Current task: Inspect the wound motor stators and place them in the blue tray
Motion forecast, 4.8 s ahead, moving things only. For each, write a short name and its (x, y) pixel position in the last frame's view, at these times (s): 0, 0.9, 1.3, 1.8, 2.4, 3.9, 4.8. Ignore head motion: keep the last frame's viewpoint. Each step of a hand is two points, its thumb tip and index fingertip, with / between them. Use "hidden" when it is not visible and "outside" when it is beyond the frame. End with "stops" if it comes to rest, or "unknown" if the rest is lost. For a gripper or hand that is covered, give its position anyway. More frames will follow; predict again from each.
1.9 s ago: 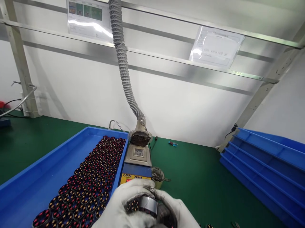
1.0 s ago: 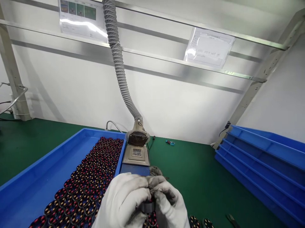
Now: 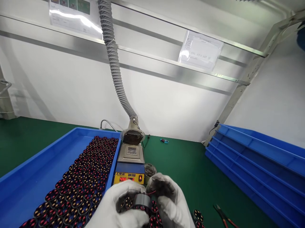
motor stator with red windings: (142, 201) (145, 211) (146, 214) (145, 210) (143, 200) (135, 192) (133, 186)
right hand: (164, 197)/(156, 182) (161, 218)/(153, 203) (156, 212)/(152, 201) (158, 202)/(156, 206) (157, 197)/(157, 200) (154, 182)/(153, 178) (136, 187)/(131, 175)

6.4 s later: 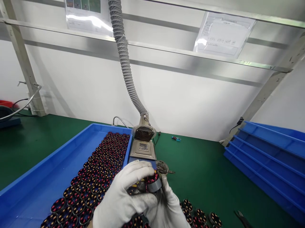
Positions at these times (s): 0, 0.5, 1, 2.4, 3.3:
motor stator with red windings: (153, 182) (150, 184) (149, 182) (149, 190) (148, 189)
left hand: (154, 195)/(157, 172) (138, 183)/(140, 170) (135, 180)/(135, 172) (144, 177)/(143, 165) (112, 169)/(114, 163)
right hand: (162, 177)/(149, 172) (157, 181)/(149, 175) (157, 182)/(150, 173) (145, 188)/(154, 190) (143, 191)/(153, 184)

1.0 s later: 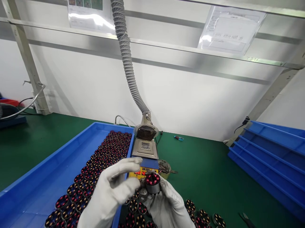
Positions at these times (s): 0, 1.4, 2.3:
motor stator with red windings: (152, 182) (153, 190) (151, 189)
left hand: (138, 179)/(138, 172) (147, 177)/(147, 165) (115, 169)/(117, 162)
right hand: (160, 182)/(153, 173) (148, 188)/(157, 191) (146, 191)/(156, 184)

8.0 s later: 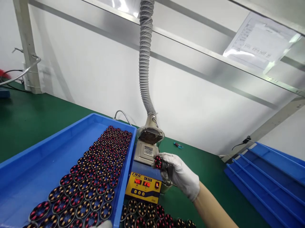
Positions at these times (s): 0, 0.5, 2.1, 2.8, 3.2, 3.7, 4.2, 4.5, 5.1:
motor stator with copper windings: hidden hidden hidden hidden hidden outside outside outside (193, 212)
right hand: (161, 156)/(156, 158) outside/(133, 224) unknown

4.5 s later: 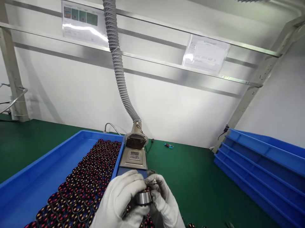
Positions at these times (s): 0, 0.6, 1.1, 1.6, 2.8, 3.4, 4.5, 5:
motor stator with copper windings: (144, 196) (146, 189) (139, 187) (138, 193) (142, 189) (137, 195) (139, 189) (133, 195)
left hand: (143, 205)/(142, 182) (137, 197)/(142, 185) (135, 191)/(142, 186) (131, 205)/(140, 181) (130, 203)/(139, 177) (121, 180)/(123, 174) (127, 192)/(128, 196) (125, 176)/(129, 177)
right hand: (154, 194)/(148, 183) (157, 182)/(152, 177) (139, 190)/(136, 177) (143, 189)/(137, 186) (148, 188)/(140, 182) (145, 186)/(138, 183) (140, 190)/(141, 177) (132, 197)/(138, 195)

